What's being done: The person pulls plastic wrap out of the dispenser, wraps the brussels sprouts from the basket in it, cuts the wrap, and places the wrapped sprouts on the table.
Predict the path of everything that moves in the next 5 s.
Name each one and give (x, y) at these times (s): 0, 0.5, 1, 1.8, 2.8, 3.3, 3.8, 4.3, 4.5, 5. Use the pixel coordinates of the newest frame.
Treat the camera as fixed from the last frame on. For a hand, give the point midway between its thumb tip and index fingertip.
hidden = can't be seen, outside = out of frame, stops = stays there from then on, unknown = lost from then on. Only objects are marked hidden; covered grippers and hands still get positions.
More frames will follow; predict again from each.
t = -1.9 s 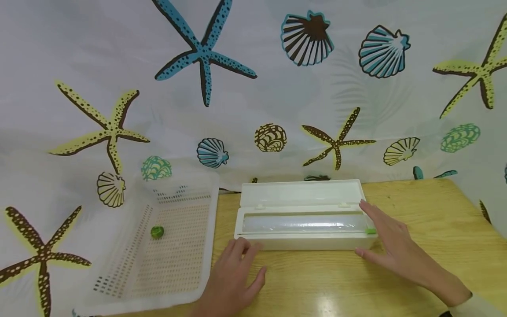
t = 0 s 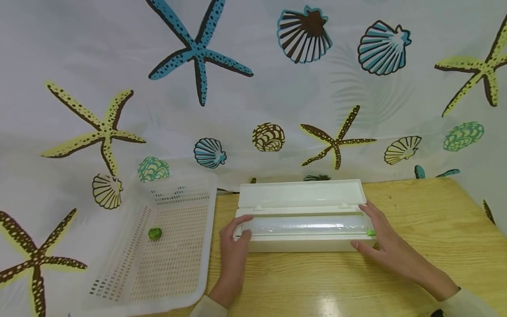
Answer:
left hand: (239, 218) (242, 218) (243, 215) (243, 210) (242, 210) stops

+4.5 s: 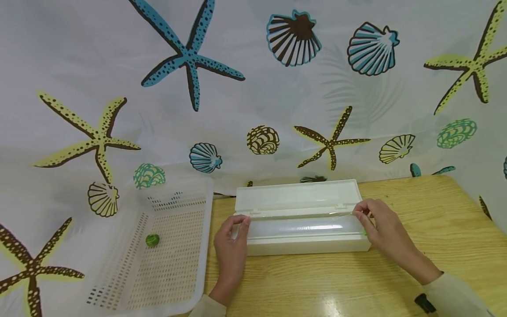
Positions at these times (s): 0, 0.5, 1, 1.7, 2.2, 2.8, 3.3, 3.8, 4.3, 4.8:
left hand: (237, 212) (236, 211) (234, 210) (232, 209) (231, 208) stops
right hand: (332, 208) (333, 205) (334, 204) (337, 201) (338, 200) (335, 202) (336, 204) (337, 204) (338, 201) (326, 221)

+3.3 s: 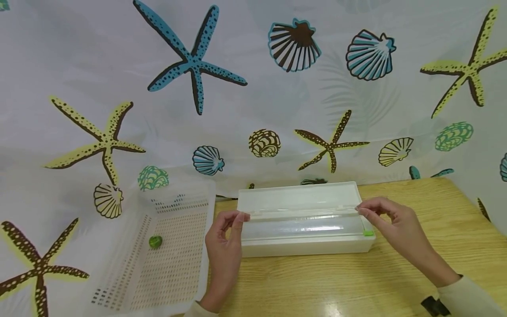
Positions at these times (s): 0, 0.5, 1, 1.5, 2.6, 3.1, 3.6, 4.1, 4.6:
left hand: (232, 208) (230, 208) (230, 208) (230, 207) (230, 206) (231, 206) (228, 206) (225, 206) (222, 205)
right hand: (337, 206) (337, 205) (338, 202) (326, 222) (324, 235) (340, 209) (340, 201) (341, 202) (344, 202)

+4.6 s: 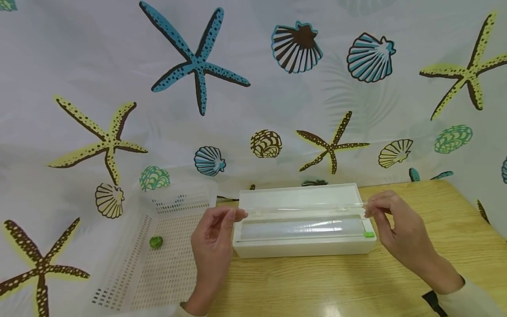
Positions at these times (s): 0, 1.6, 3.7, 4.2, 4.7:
clear plastic wrap sheet: (305, 217) (307, 265) (306, 279) stops
left hand: (224, 205) (232, 267) outside unknown
right hand: (346, 202) (350, 267) (345, 313) outside (351, 267)

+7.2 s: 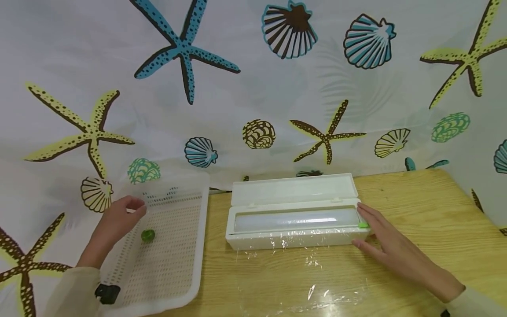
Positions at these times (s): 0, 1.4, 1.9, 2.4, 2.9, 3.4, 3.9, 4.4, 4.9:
green brussels sprout: (148, 235) hidden (149, 229) (154, 210) (158, 199) (195, 209) (237, 238) (268, 267) (290, 287)

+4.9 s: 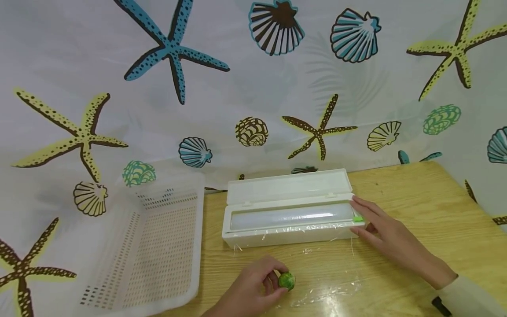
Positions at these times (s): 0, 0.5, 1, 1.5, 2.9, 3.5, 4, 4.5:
green brussels sprout: (287, 281) (298, 290) (301, 290) (301, 289) (297, 285) stops
left hand: (272, 270) (281, 277) (284, 278) (283, 275) (233, 297) (226, 295) (226, 290) (227, 278)
right hand: (328, 209) (328, 209) (329, 208) (329, 209) (329, 277) (332, 274) (334, 271) (331, 262)

